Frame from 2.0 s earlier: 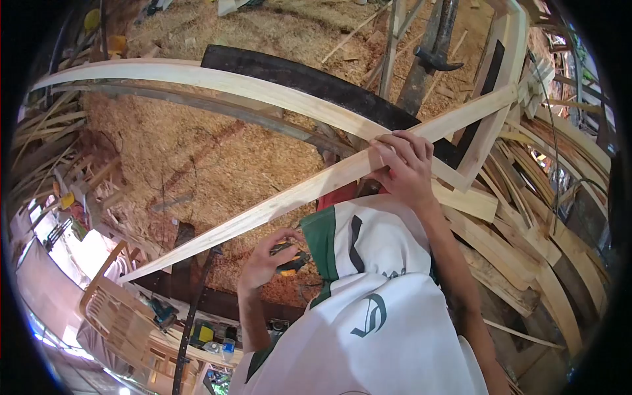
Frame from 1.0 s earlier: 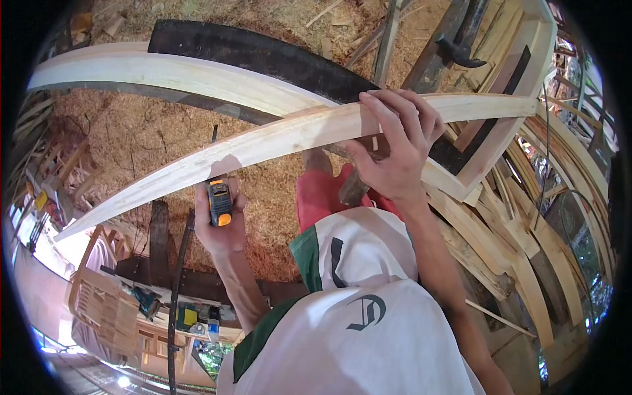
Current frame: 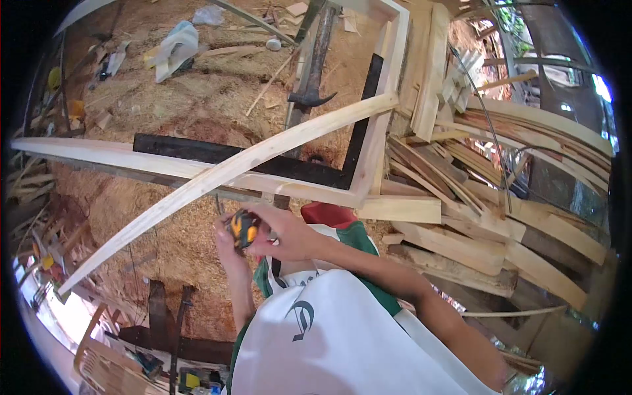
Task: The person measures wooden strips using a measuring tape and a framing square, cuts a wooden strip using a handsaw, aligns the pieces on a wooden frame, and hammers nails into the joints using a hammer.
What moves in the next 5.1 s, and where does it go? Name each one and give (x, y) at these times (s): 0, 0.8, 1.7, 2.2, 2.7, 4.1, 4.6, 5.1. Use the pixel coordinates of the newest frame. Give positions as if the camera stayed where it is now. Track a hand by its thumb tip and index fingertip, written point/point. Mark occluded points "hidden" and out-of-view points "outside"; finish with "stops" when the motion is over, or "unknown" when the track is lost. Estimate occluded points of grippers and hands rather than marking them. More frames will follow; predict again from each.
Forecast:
black and yellow tape measure: (243, 229) (405, 80) (396, 71) stops
black framing square: (272, 166) (272, 166) (272, 166) (272, 166) (278, 166) (290, 165) (295, 164) (290, 159)
small metal nails: hidden hidden (392, 205) (382, 161) hidden hidden hidden hidden
left hand: (219, 228)/(230, 215) (364, 219)/(359, 212) (377, 210)/(384, 200) (370, 166)/(375, 160) (311, 172)/(297, 165) (299, 174)/(281, 156) stops
right hand: (255, 247)/(244, 214) (414, 79)/(404, 66) (403, 207)/(394, 205) (393, 160)/(384, 155) (371, 78)/(362, 77) (376, 85)/(366, 83) stops

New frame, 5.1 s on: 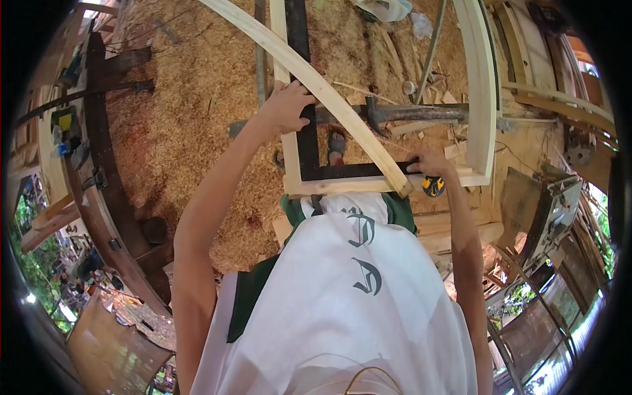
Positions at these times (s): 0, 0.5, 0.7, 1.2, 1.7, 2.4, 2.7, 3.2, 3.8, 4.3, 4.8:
long pale wooden strip: (299, 69) (299, 69) (299, 69) (299, 69) (299, 69) (271, 34) (272, 37) (272, 41) (266, 40) stops
black framing square: (308, 128) (307, 121) (298, 105) stops
claw hammer: (398, 114) (398, 114) (398, 114) (398, 114) (400, 113) (347, 72) (346, 73) (348, 74) (348, 68) (321, 59) (317, 78)
small metal nails: hidden hidden hidden (260, 59) (256, 62) (262, 54) (260, 55) (262, 55) (263, 51) (285, 82) (299, 96)
left hand: (304, 123)/(313, 104) (304, 124)/(310, 112) (300, 103)/(296, 91) (269, 53)/(266, 53) (264, 62)/(265, 58) (275, 40)/(272, 41) (272, 41)/(271, 42) (274, 42)/(272, 43) (274, 40)/(268, 41) (254, 73)/(289, 72) (281, 94)/(284, 84)
right hand: (409, 172)/(409, 163) (410, 170)/(409, 161) (397, 150)/(395, 140) (399, 115)/(396, 95) (407, 117)/(402, 100) (330, 81)/(341, 74) (328, 81)/(340, 75) (329, 85)/(339, 80) (330, 85)/(338, 80) (292, 82)/(303, 61) (301, 98)/(307, 82)

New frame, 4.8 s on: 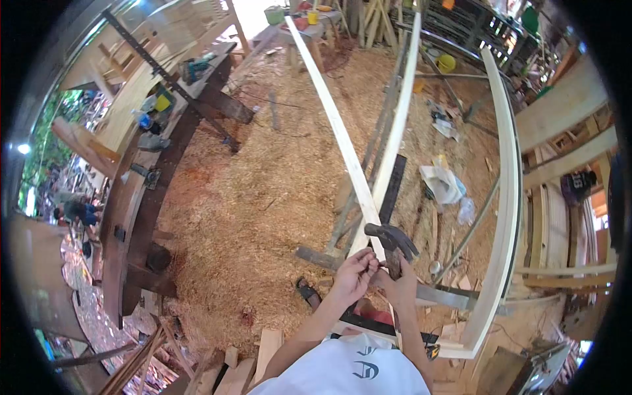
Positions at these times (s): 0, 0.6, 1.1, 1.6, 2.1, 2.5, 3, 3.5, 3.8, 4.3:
long pale wooden strip: (360, 188) (360, 188) (360, 188) (360, 188) (360, 188) (360, 188) (370, 211) stops
claw hammer: (392, 257) (404, 252) (419, 265) (415, 256) (396, 243) (390, 228) (388, 228) (405, 230) (390, 231) (404, 230)
small metal nails: (375, 264) (376, 263) (369, 209) (371, 214) (370, 216) (370, 214) hidden hidden hidden hidden
left hand: (365, 256)/(369, 250) (375, 267)/(377, 262) (371, 208)/(372, 206) (368, 214)/(370, 211) (372, 217)/(372, 213) (371, 216)/(371, 213) (370, 181)/(357, 179) (370, 184)/(355, 182) (372, 184)/(363, 182) (371, 185)/(360, 180)
right hand: (379, 269)/(387, 258) (382, 265)/(391, 264) (407, 273)/(409, 275) (407, 273)/(408, 270) (396, 263)/(403, 259) (389, 250)/(396, 250) (387, 254)/(395, 249) (394, 256)/(402, 252) (384, 255)/(392, 251) (385, 250)/(394, 252)

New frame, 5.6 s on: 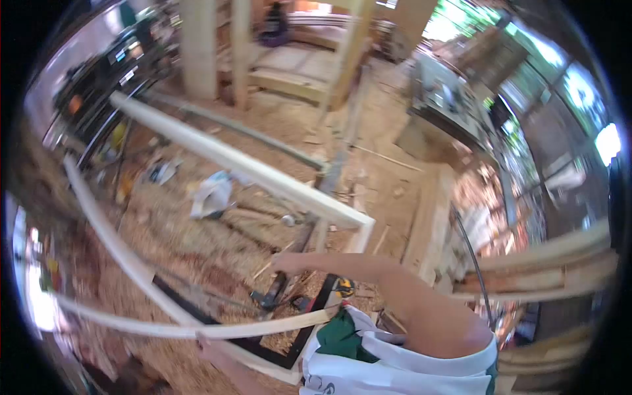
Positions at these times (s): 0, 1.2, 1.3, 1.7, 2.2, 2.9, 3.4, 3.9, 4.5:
handsaw: hidden hidden (453, 95) (453, 95) (453, 95) (459, 81) (385, 108) (262, 316) (209, 380)
left hand: (199, 331)/(200, 330) (332, 256)/(330, 260) (361, 226)/(364, 229) (410, 154)/(415, 153) (419, 185)/(420, 186) (440, 225)/(441, 223) (397, 353)/(395, 353) outside (169, 326)/(165, 321)
right hand: (287, 274)/(275, 272) (409, 220)/(406, 222) (415, 199)/(412, 202) (452, 142)/(451, 144) (451, 108)/(452, 113) (459, 92)/(455, 95) (418, 123)/(419, 128) (313, 323)/(302, 311) outside/(238, 382)

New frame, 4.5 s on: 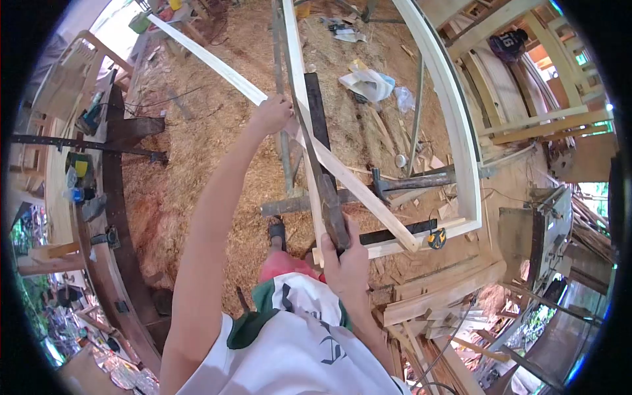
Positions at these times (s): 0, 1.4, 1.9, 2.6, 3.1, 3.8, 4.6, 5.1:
handsaw: (322, 183) (315, 213) (315, 196) (314, 224) (318, 236) (306, 165) (308, 170) (300, 123)
left hand: (289, 111)/(289, 106) (288, 114)/(286, 110) (286, 113)/(284, 109) (287, 118)/(285, 115) (273, 95)/(273, 96) (273, 96)/(271, 95) (267, 86)/(268, 89) (273, 94)/(271, 95)
right hand: (326, 236)/(345, 214) (310, 268)/(336, 240) (310, 249)/(333, 224) (313, 281)/(335, 251) (320, 298)/(336, 274) (300, 191)/(315, 176) (308, 206)/(318, 187) (296, 146)/(310, 132)

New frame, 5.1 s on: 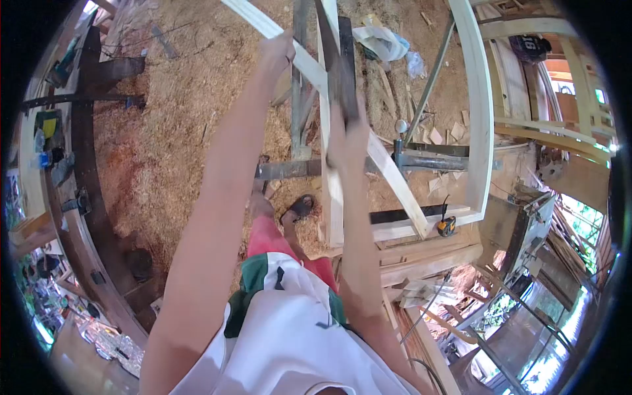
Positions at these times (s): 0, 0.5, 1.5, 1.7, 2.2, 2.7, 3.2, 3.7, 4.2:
pale wooden offcut with angled end: hidden hidden hidden hidden (229, 53) (174, 135) (237, 203) (518, 192) (541, 199)
handsaw: (340, 74) (333, 50) (338, 91) (343, 196) (357, 161) (506, 234) (499, 298) (527, 271) (540, 256)
left hand: (293, 32)/(289, 33) (296, 37)/(291, 42) (290, 43)/(291, 40) (291, 41)/(290, 42) (252, 49)/(254, 56) (200, 149)/(199, 155) (307, 237)/(263, 216) (488, 192)/(471, 180) (530, 210)/(527, 209)
right hand: (334, 105)/(351, 88) (331, 90)/(342, 81) (331, 161)/(348, 139) (337, 250)/(359, 224) (372, 263)/(369, 247) (487, 271)/(484, 267) (486, 310)/(484, 309) (512, 279)/(517, 283) (528, 252)/(533, 254)

